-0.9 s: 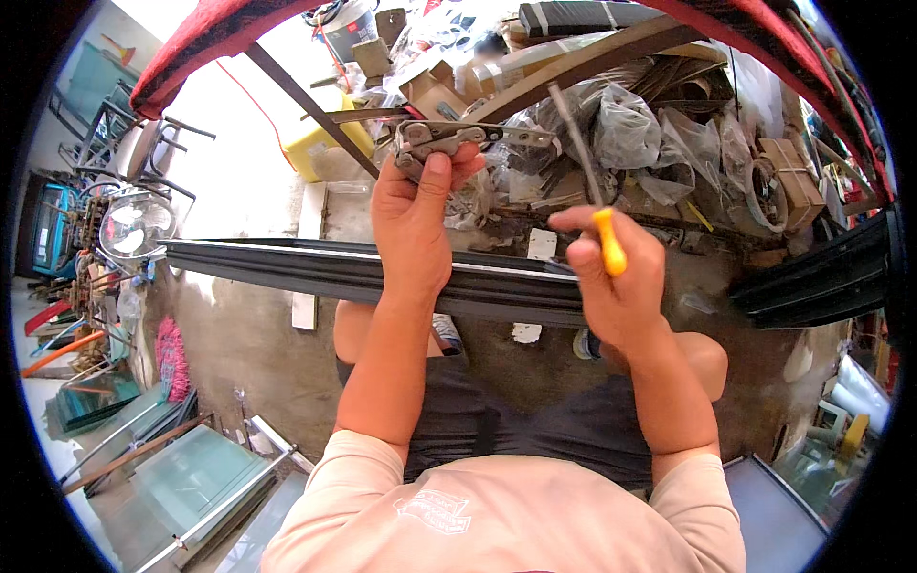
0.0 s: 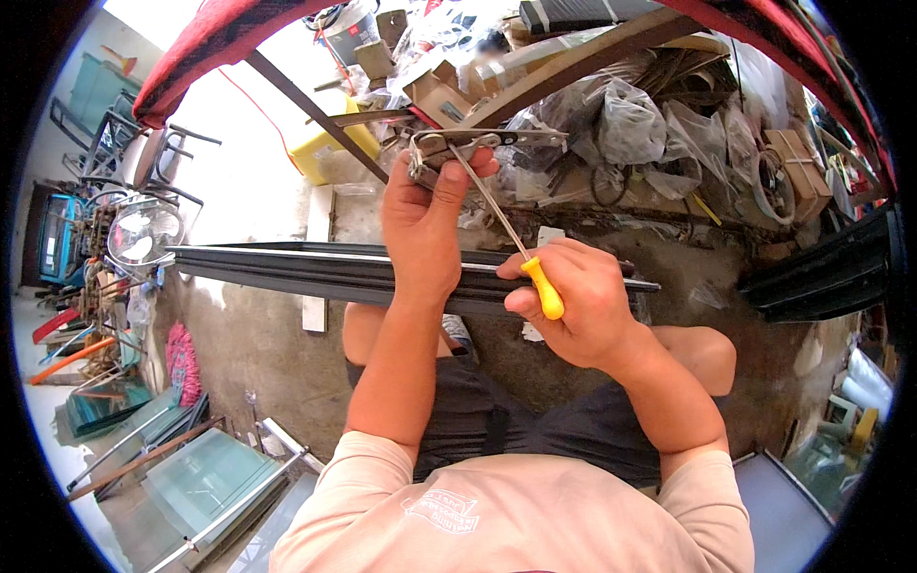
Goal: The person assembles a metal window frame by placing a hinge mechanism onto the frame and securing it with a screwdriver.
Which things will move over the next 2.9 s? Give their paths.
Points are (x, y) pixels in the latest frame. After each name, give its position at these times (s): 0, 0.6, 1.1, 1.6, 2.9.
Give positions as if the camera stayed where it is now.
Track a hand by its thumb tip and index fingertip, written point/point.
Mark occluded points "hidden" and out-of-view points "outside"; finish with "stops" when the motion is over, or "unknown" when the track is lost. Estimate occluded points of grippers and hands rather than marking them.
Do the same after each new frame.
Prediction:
metal window hinge mechanism: (470, 140) (467, 139) (467, 141) (467, 145) (575, 274)
yellow-handled screwdriver: (516, 241) (512, 241) (511, 249) (511, 251) (570, 335)
left hand: (455, 160)/(454, 143) (459, 161)/(455, 139) (465, 164)/(454, 148) (469, 168)/(454, 161) (437, 314)/(552, 267)
right hand: (498, 305)/(518, 274) (501, 294)/(520, 268) (512, 287)/(521, 273) (511, 292)/(520, 272) (550, 310)/(560, 306)

